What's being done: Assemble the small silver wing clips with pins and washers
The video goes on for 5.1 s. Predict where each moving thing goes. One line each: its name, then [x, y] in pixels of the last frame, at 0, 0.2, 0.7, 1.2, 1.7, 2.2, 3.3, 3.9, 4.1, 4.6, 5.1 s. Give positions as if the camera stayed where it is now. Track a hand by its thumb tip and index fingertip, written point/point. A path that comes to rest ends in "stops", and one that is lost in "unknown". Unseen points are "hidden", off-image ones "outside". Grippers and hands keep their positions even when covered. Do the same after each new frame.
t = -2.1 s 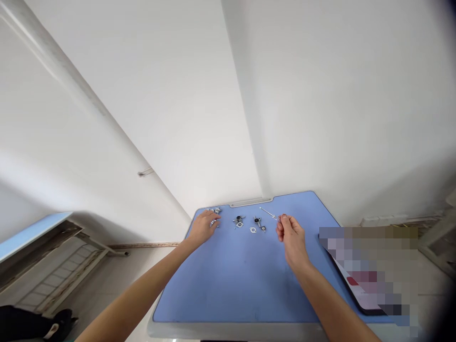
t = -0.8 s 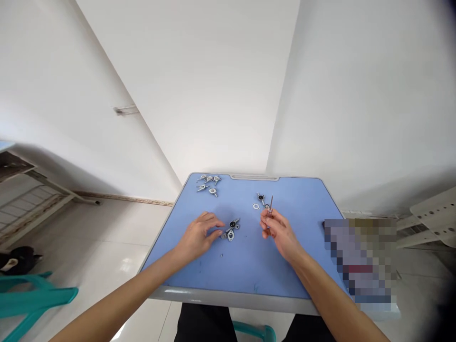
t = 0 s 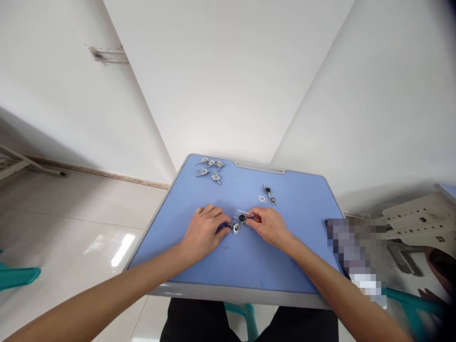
small clear-handled screwdriver: [247, 214] [261, 218] [271, 229] hidden hidden hidden [267, 230] stops
silver wing clip body with black hub: [242, 218] [252, 222] [253, 234] stops
oval silver washer plate: [236, 228] [238, 225] [238, 225] [235, 222] [242, 220] [246, 222] hidden hidden hidden hidden hidden
small silver ring with pin: [230, 226] hidden hidden hidden [229, 220] [240, 223] hidden hidden hidden [252, 238] [253, 238]
left hand: [228, 227]/[229, 225] [230, 225]/[230, 226] [232, 225]/[234, 223] [226, 222]/[230, 225] [224, 219]/[227, 222] [240, 222]/[242, 226] [244, 235]/[251, 232] [245, 234]/[252, 234] [245, 234]/[252, 232] [246, 236]/[254, 234] [246, 230]/[246, 236]
right hand: [248, 219]/[246, 222] [257, 225]/[263, 236] [273, 234]/[273, 235] [240, 222]/[236, 222] [248, 214]/[245, 221] [249, 223]/[250, 230] [260, 240]/[262, 248] [257, 239]/[256, 238] [258, 240]/[256, 233] [263, 245]/[260, 245] [255, 247]/[253, 252]

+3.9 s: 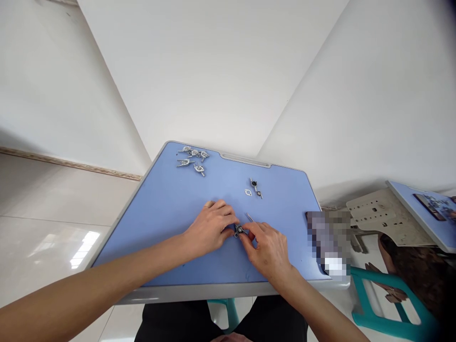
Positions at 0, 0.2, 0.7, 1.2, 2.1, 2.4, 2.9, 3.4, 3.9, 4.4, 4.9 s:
left hand: [231, 228]/[238, 227] [231, 228]/[238, 226] [232, 230]/[241, 227] [232, 224]/[232, 230] [228, 221]/[228, 229] [222, 216]/[228, 217] [209, 237]/[213, 235] [223, 209]/[222, 215] [212, 212]/[214, 218] [217, 207]/[221, 212] [220, 206]/[226, 212]
right hand: [243, 233]/[242, 231] [245, 234]/[243, 226] [250, 238]/[246, 238] [242, 240]/[239, 245] [241, 235]/[239, 237] [251, 240]/[249, 240] [250, 260]/[244, 263] [261, 234]/[255, 238] [227, 211]/[221, 210] [234, 204]/[229, 207] [234, 211]/[228, 208]

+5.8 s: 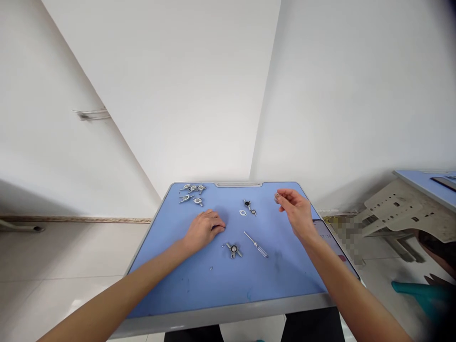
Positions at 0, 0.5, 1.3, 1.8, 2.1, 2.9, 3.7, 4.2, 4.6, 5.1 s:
small clear-handled screwdriver: [256, 245] [256, 245] [256, 245] [256, 245] [256, 245] [248, 239] [249, 242] [249, 242] [256, 243] [254, 243]
silver wing clip body with black hub: [234, 249] [234, 249] [234, 249] [234, 249] [234, 249] [234, 249] [234, 250] [234, 250] [234, 249] [231, 233]
oval silver washer plate: [277, 198] [266, 231] [235, 259] [237, 260] [234, 255] [234, 249] [234, 249] [234, 249] [233, 248] [230, 232]
small silver ring with pin: [234, 252] [234, 252] [234, 252] [234, 252] [234, 252] [235, 253] [233, 254] [234, 254] [234, 254] [232, 235]
left hand: [223, 226]/[225, 228] [234, 214]/[238, 213] [234, 256]/[232, 265] [221, 254]/[226, 251] [219, 249]/[227, 244] [231, 252]/[235, 247] [230, 250]/[237, 248] [230, 249]/[236, 248] [229, 250]/[236, 247] [228, 234]/[231, 232]
right hand: [275, 194]/[273, 192] [266, 231]/[263, 226] [241, 263]/[238, 264] [245, 258]/[241, 265] [242, 253]/[239, 259] [246, 238]/[252, 253] [244, 255]/[246, 258] [244, 253]/[246, 258] [249, 238]/[250, 241] [243, 259]/[243, 264]

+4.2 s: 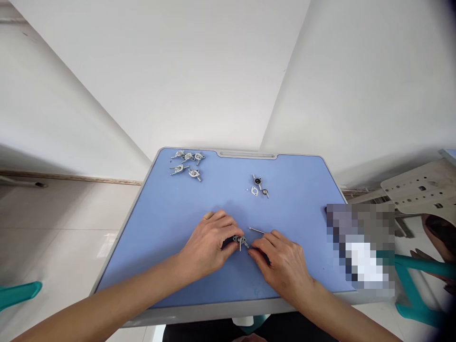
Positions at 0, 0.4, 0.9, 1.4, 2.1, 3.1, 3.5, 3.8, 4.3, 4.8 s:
small clear-handled screwdriver: [258, 231] [268, 234] [265, 232] [265, 232] [265, 232] [267, 230] [261, 243] [257, 242] stops
silver wing clip body with black hub: [241, 240] [241, 240] [237, 218] [231, 214] [237, 243] stops
oval silver washer plate: [240, 239] [240, 239] [237, 217] [230, 213] [236, 242] stops
small silver ring with pin: [240, 244] [241, 245] [239, 221] [232, 217] [239, 247] stops
tiny silver screw: [213, 257] [213, 257] [213, 257] [213, 257] [238, 243] hidden hidden hidden hidden hidden
left hand: [236, 239]/[243, 239] [234, 240]/[244, 238] [233, 220]/[238, 218] [226, 216]/[231, 215] [234, 241]/[239, 243] stops
right hand: [253, 246]/[255, 251] [262, 232]/[262, 235] [252, 255]/[252, 260] [233, 234]/[233, 239] [247, 241]/[238, 241] [270, 234]/[266, 226] [270, 245]/[263, 246] [269, 241]/[262, 247] [276, 239]/[265, 245] [273, 240]/[263, 247]

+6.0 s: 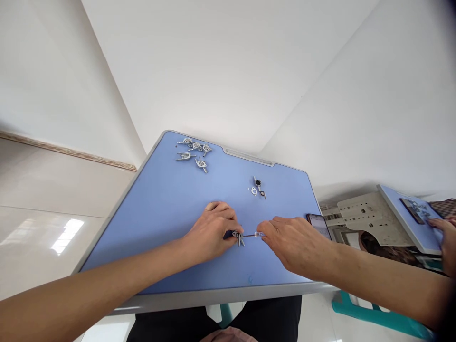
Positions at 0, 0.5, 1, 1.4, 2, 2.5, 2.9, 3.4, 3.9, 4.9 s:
small clear-handled screwdriver: [256, 234] [257, 239] [254, 242] [256, 242] [259, 242] [258, 241] [257, 244] [256, 239] [254, 238] [257, 241]
right hand: [271, 239]/[268, 240] [261, 245]/[270, 248] [270, 249]/[266, 252] [258, 250]/[263, 251] [272, 247]/[261, 244] [271, 245]/[260, 244] [258, 245]/[277, 254] [263, 236]/[282, 250] [261, 246]/[261, 245] [262, 245]/[272, 247]

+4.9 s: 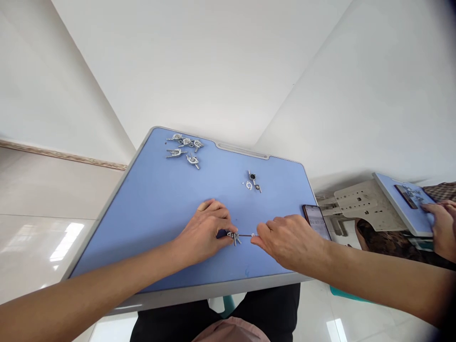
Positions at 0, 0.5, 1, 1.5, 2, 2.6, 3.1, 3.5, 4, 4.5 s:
small clear-handled screwdriver: [252, 235] [253, 233] [251, 235] [251, 237] [250, 235] [249, 237] [247, 236] [240, 240] [245, 240] [255, 234]
right hand: [257, 238]/[268, 239] [255, 240]/[262, 232] [260, 240]/[262, 238] [252, 242]/[264, 241] [255, 235]/[264, 236] [272, 243]/[265, 245] [269, 240]/[261, 241] [254, 243]/[254, 248] [268, 250]/[257, 248] [265, 224]/[268, 235]

